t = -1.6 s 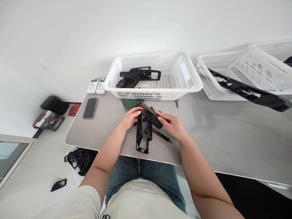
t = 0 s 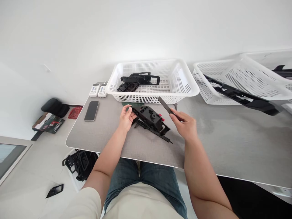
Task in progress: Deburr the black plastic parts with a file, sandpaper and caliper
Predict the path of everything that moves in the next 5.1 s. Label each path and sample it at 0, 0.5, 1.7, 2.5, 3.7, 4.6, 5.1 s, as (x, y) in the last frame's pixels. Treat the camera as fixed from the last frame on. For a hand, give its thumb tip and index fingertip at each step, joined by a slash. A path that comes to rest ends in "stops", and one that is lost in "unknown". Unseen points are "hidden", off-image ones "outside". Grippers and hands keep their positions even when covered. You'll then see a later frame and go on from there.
black plastic handle bezel: (151, 119) (138, 117) (136, 116) (134, 115) (132, 119) stops
file with yellow-black handle: (177, 118) (162, 131) (154, 133) (158, 127) (157, 130) (159, 132) (159, 129)
left hand: (132, 106)/(130, 107) (130, 122)/(121, 124) (125, 121)/(121, 125) (122, 120)/(116, 124) (131, 118)/(130, 120) (126, 118)/(128, 119) (128, 118)/(129, 120)
right hand: (170, 114)/(167, 109) (152, 129)/(147, 124) (146, 130)/(141, 126) (152, 124)/(151, 116) (149, 127)/(145, 121) (149, 128)/(145, 124) (151, 126)/(148, 120)

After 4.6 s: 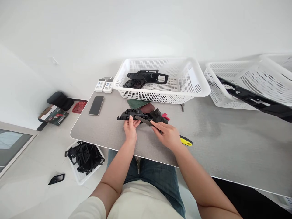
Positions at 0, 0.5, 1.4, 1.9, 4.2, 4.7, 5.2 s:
black plastic handle bezel: (136, 116) (137, 116) (133, 117) (128, 117) hidden (124, 120) (137, 117)
file with yellow-black handle: (163, 130) (164, 127) (162, 129) (164, 131) (157, 141) (157, 141) (161, 131)
left hand: (131, 114)/(133, 115) (132, 114)/(133, 116) (140, 117)/(141, 115) (134, 116)/(136, 114) unknown
right hand: (154, 126)/(150, 121) (156, 124)/(153, 118) (154, 125)/(151, 120) (155, 126)/(151, 121) (148, 129)/(143, 124) (147, 130)/(142, 124) (156, 123)/(151, 116)

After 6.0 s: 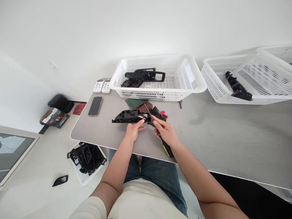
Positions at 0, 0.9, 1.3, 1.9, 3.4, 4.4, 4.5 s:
black plastic handle bezel: (131, 117) hidden hidden (121, 122) (124, 118) (130, 111) (130, 111)
file with yellow-black handle: (158, 130) (156, 133) (156, 133) (156, 132) (162, 129) (164, 133) (164, 133)
right hand: (153, 121)/(149, 116) (149, 129)/(143, 121) (150, 129)/(144, 121) (150, 128)/(144, 121) (153, 127)/(148, 121) (154, 129)/(148, 124) (154, 130)/(148, 124)

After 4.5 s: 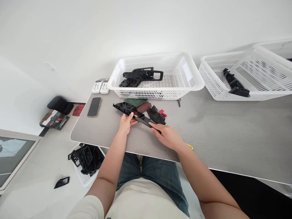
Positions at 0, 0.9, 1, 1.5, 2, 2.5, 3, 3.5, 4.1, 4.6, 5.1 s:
black plastic handle bezel: (129, 111) (131, 111) (131, 111) (136, 110) (137, 111) (132, 109) (126, 108) stops
file with yellow-black handle: (163, 133) (158, 128) (157, 128) (154, 127) (154, 128) (155, 131) (154, 138) (155, 139) (158, 138) (155, 138) (154, 138)
left hand: (134, 111)/(131, 114) (135, 113)/(130, 112) (135, 114)/(131, 113) (138, 116)/(133, 110) (138, 116)/(136, 115) (133, 114)/(132, 114) (132, 113)/(131, 114) (130, 112)/(131, 114) (134, 114)/(128, 115) (134, 115)/(126, 115) (132, 113)/(125, 114)
right hand: (153, 129)/(148, 123) (151, 121)/(147, 117) (150, 120)/(146, 115) (148, 117)/(144, 113) (148, 118)/(144, 113) (150, 122)/(145, 114) (145, 127)/(140, 120) (146, 127)/(141, 120) (149, 125)/(143, 118) (146, 127)/(141, 120) (145, 131)/(140, 122)

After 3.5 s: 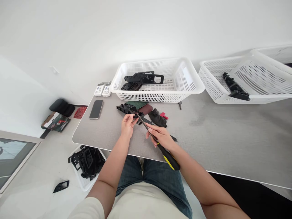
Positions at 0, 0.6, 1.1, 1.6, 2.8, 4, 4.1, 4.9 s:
black plastic handle bezel: (129, 110) (129, 110) (128, 110) (127, 110) (130, 113) (130, 111) (130, 111) (131, 120)
file with yellow-black handle: (157, 141) (159, 140) (157, 141) (156, 140) (158, 140) (161, 146) (161, 148) (161, 138)
left hand: (132, 115)/(132, 116) (136, 116)/(130, 118) (136, 117)/(127, 117) (134, 116)/(127, 117) (132, 120)/(126, 119) (133, 119)/(127, 118) (134, 119)/(126, 119) (124, 126)/(119, 118)
right hand: (148, 129)/(142, 123) (150, 127)/(144, 121) (148, 129)/(143, 122) (146, 133)/(142, 124) (149, 128)/(145, 121) (150, 133)/(143, 127) (149, 133)/(142, 127) (153, 125)/(147, 119)

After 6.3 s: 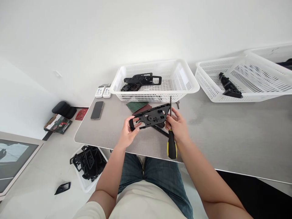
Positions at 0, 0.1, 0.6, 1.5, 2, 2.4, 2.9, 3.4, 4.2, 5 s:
black plastic handle bezel: (151, 117) (151, 116) (139, 112) (130, 113) (126, 113) (127, 114) (128, 113) (128, 113) (129, 114) (132, 117)
file with yellow-black handle: (171, 128) (172, 126) (165, 126) (157, 137) (159, 134) (158, 137) (156, 130) (156, 130) (161, 125) (161, 128)
left hand: (139, 128)/(134, 118) (140, 129)/(136, 119) (135, 125)/(130, 119) (128, 119)/(125, 119) (127, 118)/(120, 119) (129, 120)/(120, 120) (127, 119)/(122, 121) (129, 119)/(122, 121) (123, 120)/(119, 119) (120, 117)/(114, 117)
right hand: (164, 114)/(168, 106) (165, 113)/(168, 104) (159, 118)/(157, 110) (147, 131)/(140, 124) (148, 125)/(144, 120) (145, 128)/(141, 123) (144, 127)/(139, 122) (145, 128)/(139, 123) (152, 122)/(146, 116) (150, 124)/(145, 119)

